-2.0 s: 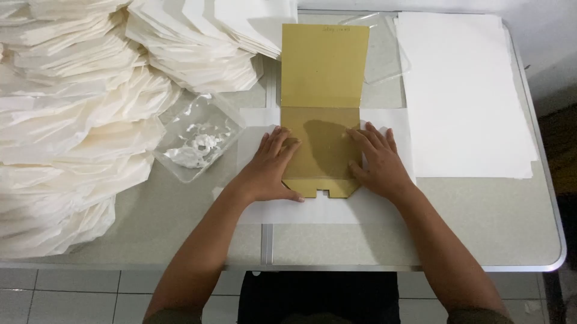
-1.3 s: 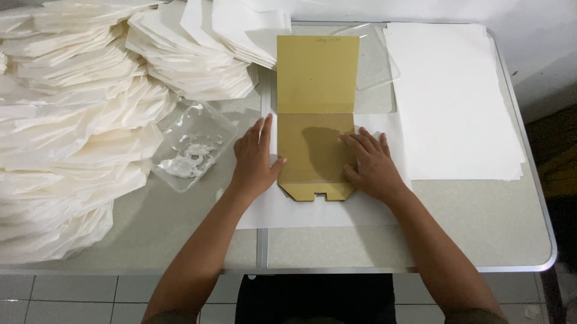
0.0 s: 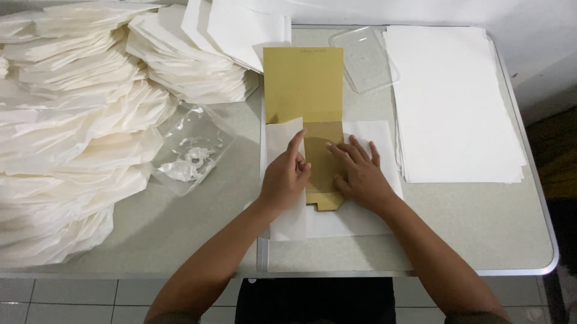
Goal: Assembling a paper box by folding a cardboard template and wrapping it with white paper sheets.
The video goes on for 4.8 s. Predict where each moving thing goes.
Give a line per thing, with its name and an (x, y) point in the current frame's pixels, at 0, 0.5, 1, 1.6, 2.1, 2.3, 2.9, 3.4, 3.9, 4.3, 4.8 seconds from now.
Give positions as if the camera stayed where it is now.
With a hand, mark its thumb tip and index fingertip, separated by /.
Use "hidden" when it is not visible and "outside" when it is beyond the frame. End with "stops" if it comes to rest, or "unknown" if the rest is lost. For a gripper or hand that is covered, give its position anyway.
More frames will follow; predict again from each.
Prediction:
left hand: (306, 166)/(303, 131) (310, 168)/(313, 140) (312, 183)/(305, 153) (318, 178)/(309, 147) (318, 177)/(309, 146) (319, 177)/(310, 147) (311, 174)/(311, 146) (312, 175)/(308, 146) (313, 215)/(297, 177) (315, 281)/(293, 224) (309, 253)/(302, 210)
right hand: (338, 178)/(328, 147) (335, 177)/(323, 150) (353, 178)/(331, 148) (358, 174)/(343, 135) (356, 174)/(339, 137) (356, 173)/(339, 138) (353, 174)/(337, 137) (314, 181)/(310, 146) (315, 176)/(309, 148) stops

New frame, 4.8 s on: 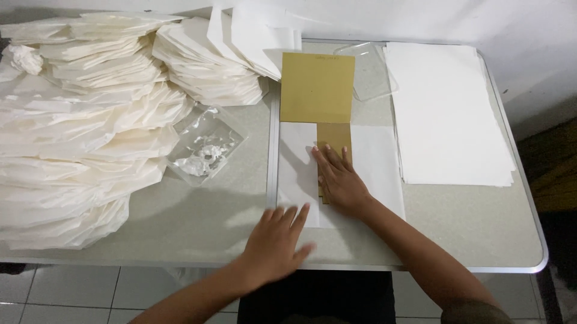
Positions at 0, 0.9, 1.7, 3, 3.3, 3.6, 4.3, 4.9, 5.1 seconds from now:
left hand: (313, 245)/(308, 205) (319, 171)/(311, 144) (320, 172)/(312, 145) (319, 253)/(299, 198) (311, 212)/(303, 193) (306, 165)/(302, 140) stops
right hand: (321, 176)/(314, 150) (333, 167)/(332, 137) (375, 160)/(408, 126) (312, 180)/(313, 145) stops

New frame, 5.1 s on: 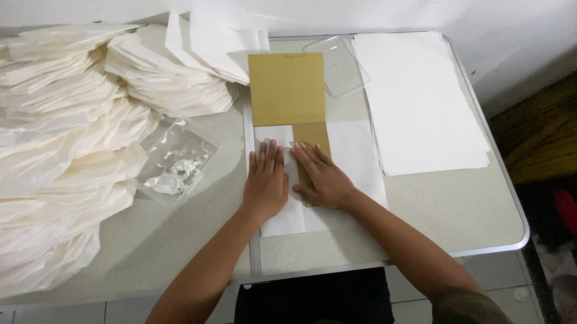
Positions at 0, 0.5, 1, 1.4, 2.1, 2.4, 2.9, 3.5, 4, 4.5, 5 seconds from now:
right hand: (294, 188)/(292, 151) (293, 189)/(291, 150) (294, 189)/(290, 150) (283, 170)/(276, 141) (158, 219)/(159, 184) (158, 223)/(161, 187) (156, 226)/(156, 188) (156, 224)/(156, 184) (155, 202)/(148, 166) (164, 214)/(160, 178) (169, 208)/(165, 180)

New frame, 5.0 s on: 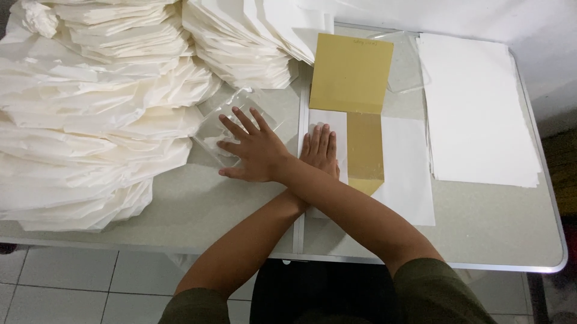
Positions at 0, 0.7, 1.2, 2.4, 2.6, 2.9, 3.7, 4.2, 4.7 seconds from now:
right hand: (220, 173)/(217, 145) (227, 172)/(219, 146) (229, 172)/(219, 146) (350, 153)/(347, 126) (348, 156)/(348, 129) (353, 155)/(351, 130) (360, 153)/(354, 128) (357, 154)/(353, 129) (352, 156)/(349, 132)

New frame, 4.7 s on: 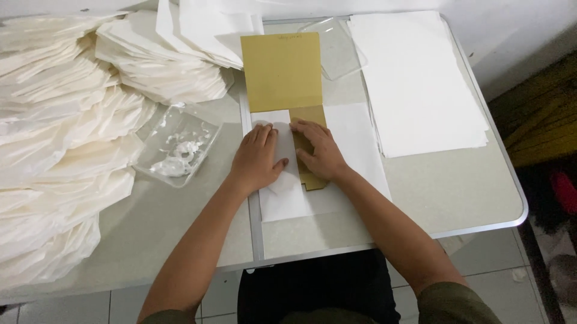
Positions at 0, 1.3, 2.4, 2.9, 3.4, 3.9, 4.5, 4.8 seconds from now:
right hand: (300, 151)/(291, 128) (299, 144)/(289, 125) (299, 137)/(289, 118) (300, 137)/(289, 118) (301, 136)/(287, 120) (300, 136)/(291, 127) stops

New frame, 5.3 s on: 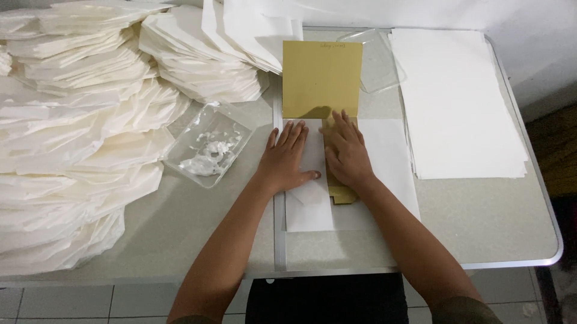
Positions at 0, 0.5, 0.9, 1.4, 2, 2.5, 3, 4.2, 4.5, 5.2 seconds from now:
right hand: (329, 147)/(319, 132) (329, 147)/(321, 138) (327, 147)/(317, 140) (330, 148)/(322, 145) (329, 153)/(318, 147) (331, 153)/(320, 137) (327, 144)/(319, 128) (333, 147)/(325, 125) (328, 144)/(320, 118) (332, 150)/(319, 133)

